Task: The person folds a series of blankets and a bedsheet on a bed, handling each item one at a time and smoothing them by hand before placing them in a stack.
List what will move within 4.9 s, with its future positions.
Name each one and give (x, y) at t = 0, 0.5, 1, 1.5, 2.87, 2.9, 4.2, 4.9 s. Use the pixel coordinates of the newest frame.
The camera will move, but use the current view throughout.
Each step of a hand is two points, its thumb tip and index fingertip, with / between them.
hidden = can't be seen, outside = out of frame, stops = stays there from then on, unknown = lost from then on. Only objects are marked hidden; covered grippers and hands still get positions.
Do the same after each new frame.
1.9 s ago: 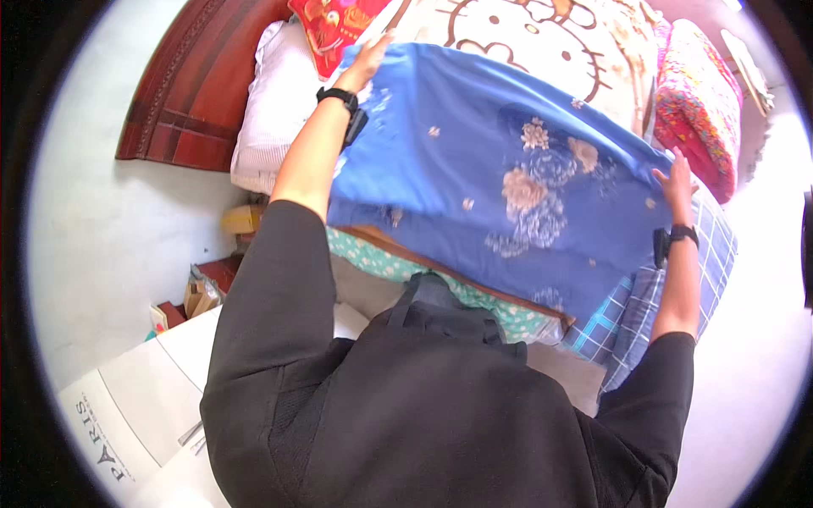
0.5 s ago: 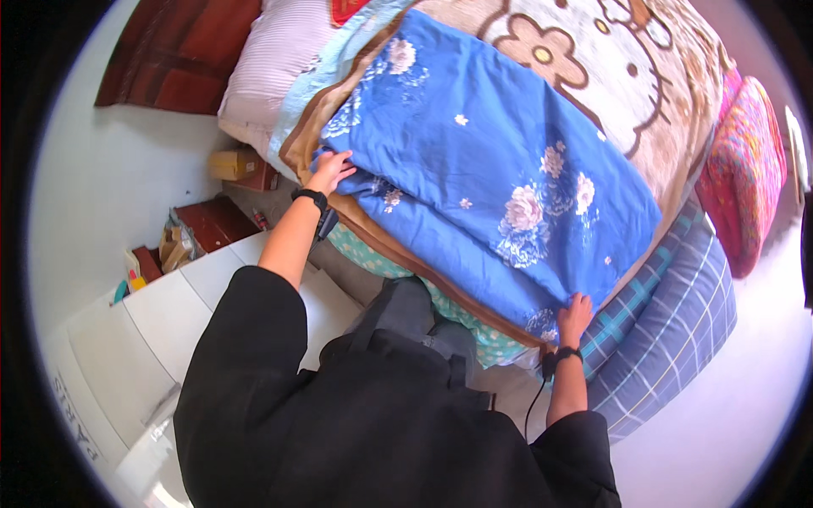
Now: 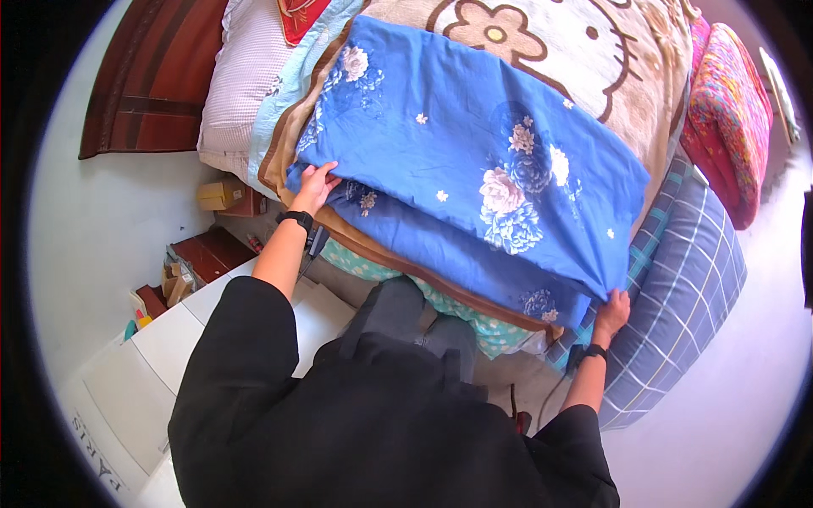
blue floral bedsheet: (467, 171) (449, 165) (483, 176) (561, 224) (547, 215) (546, 212) (564, 224) (714, 299)
left hand: (337, 163)/(333, 159) (330, 166)/(316, 175) (361, 134)/(348, 131) (540, 369)/(577, 349) (484, 293)/(473, 260) (484, 293)/(472, 261) (518, 289)/(518, 261) unknown
right hand: (608, 299)/(611, 294) (546, 300)/(552, 290) (479, 249)/(482, 237) (608, 317)/(588, 296) (634, 213)/(643, 195) (631, 210)/(638, 192) (587, 304)/(585, 297) (764, 426)/(765, 410)

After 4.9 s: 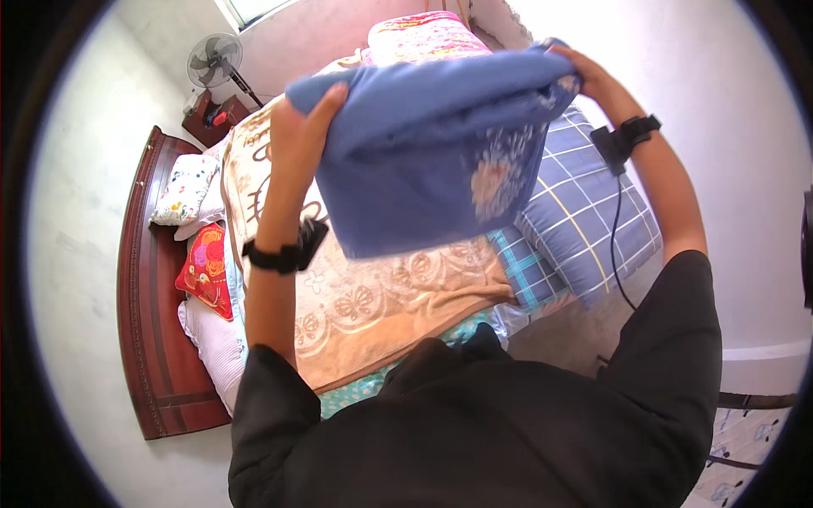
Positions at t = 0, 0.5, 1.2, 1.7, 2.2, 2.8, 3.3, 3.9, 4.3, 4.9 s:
blue floral bedsheet: (434, 152) (541, 136) (520, 148) stops
beige Hello Kitty blanket: (356, 279) (356, 279) (299, 259) (294, 280) (256, 296) (170, 348) (141, 373) (167, 321) (181, 324) (181, 300)
left hand: (337, 91)/(331, 98) (550, 211)/(537, 223) (390, 375)/(392, 381) (418, 394)/(422, 399) (342, 400)/(346, 405) (307, 395)/(312, 397) (247, 389)/(254, 393) (246, 313)/(250, 309) (271, 324)/(269, 314) (284, 323)/(275, 310)
right hand: (542, 47)/(534, 54) (636, 137)/(637, 139) (497, 300)/(502, 303) (484, 292)/(489, 302) (501, 278)/(497, 278) (473, 271)/(473, 259) (405, 280)/(406, 272) (265, 322)/(262, 318) (282, 323)/(282, 329) (268, 317)/(261, 301)

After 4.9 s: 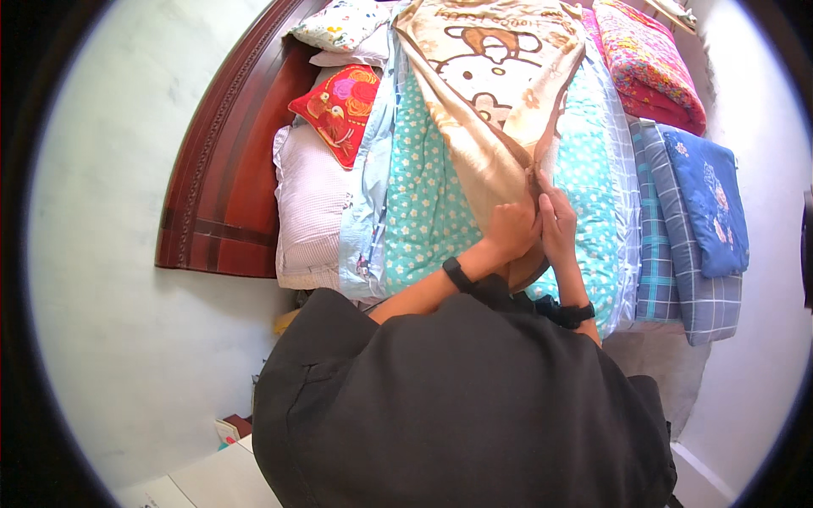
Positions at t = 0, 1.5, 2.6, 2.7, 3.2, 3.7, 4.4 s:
beige Hello Kitty blanket: (498, 102) (483, 94) (460, 135) (460, 134) (476, 55) outside (449, 170)
left hand: (546, 213)/(532, 190) (342, 79)/(338, 63) (378, 284)/(374, 290) (379, 286)/(376, 291) (345, 18)/(342, 18) unknown
right hand: (546, 198)/(546, 174) (578, 244)/(579, 233) (569, 316)/(565, 307) (567, 315)/(565, 306) (602, 34)/(598, 34) unknown

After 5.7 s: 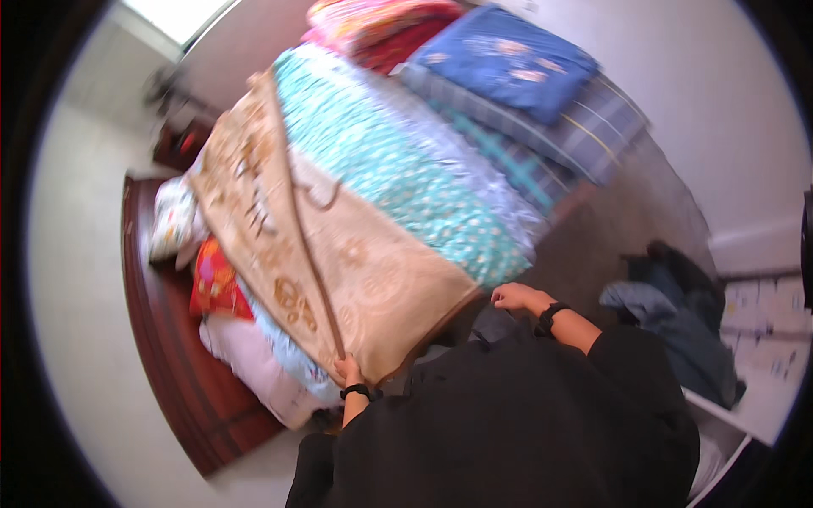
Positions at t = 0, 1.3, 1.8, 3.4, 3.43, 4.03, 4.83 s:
beige Hello Kitty blanket: (311, 241) (251, 242) stops
left hand: (349, 355)/(344, 360) (654, 113)/(646, 103) (637, 121)/(628, 123) outside outside outside (301, 6)/(303, 9)
right hand: (499, 305)/(497, 299) (699, 261)/(695, 263) (703, 113)/(701, 116) outside outside outside outside

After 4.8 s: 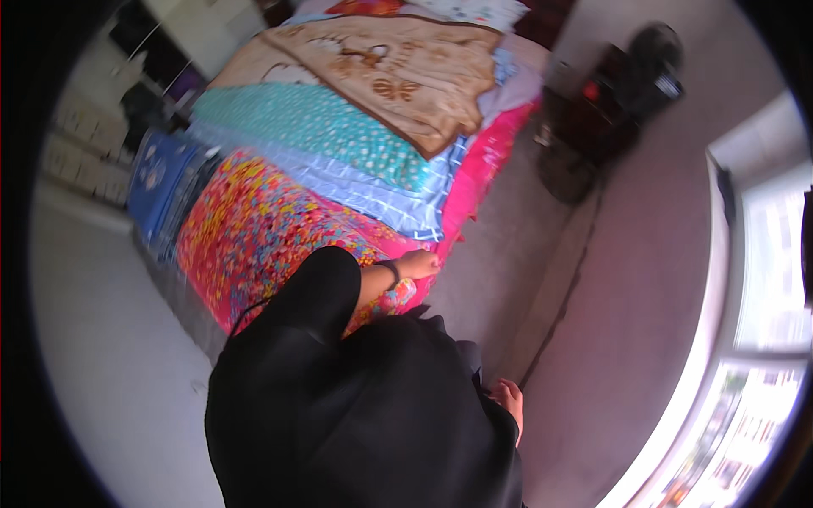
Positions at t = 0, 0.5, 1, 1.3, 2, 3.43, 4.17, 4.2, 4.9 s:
beige Hello Kitty blanket: (375, 70) (375, 70) (412, 71) (411, 64) (432, 35) (421, 28) (423, 70) (416, 86) (429, 72)
left hand: (438, 271)/(431, 269) (449, 212)/(441, 220) (424, 159)/(427, 166) (423, 142)/(422, 150) (516, 26)/(510, 22) (451, 35)/(442, 40) (451, 168)/(446, 178) (452, 182)/(450, 192) (510, 95)/(510, 102)
right hand: (503, 383)/(499, 380) (575, 248)/(574, 250) (512, 113)/(512, 115) (486, 95)/(486, 99) outside/(504, 2) (490, 8)/(488, 12) (518, 67)/(518, 71) (518, 71)/(518, 75) (532, 95)/(531, 96)

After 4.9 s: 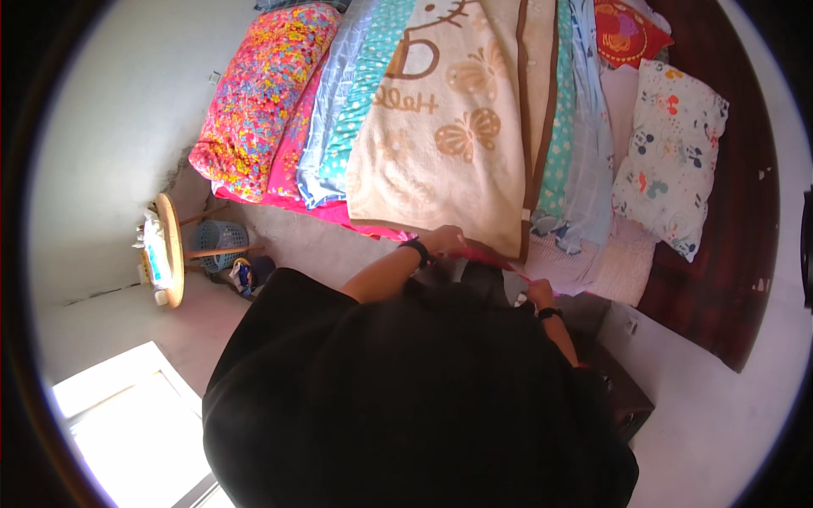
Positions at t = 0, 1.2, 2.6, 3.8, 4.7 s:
beige Hello Kitty blanket: (451, 127) (453, 62) (462, 98) (417, 123) (403, 142)
left hand: (460, 247)/(453, 249) (529, 189)/(522, 187) (372, 174)/(366, 179) (350, 228)/(346, 225) (325, 220)/(329, 221)
right hand: (524, 283)/(526, 282) (523, 81)/(529, 85) (506, 230)/(513, 227) (529, 284)/(540, 281) (537, 285)/(542, 282)

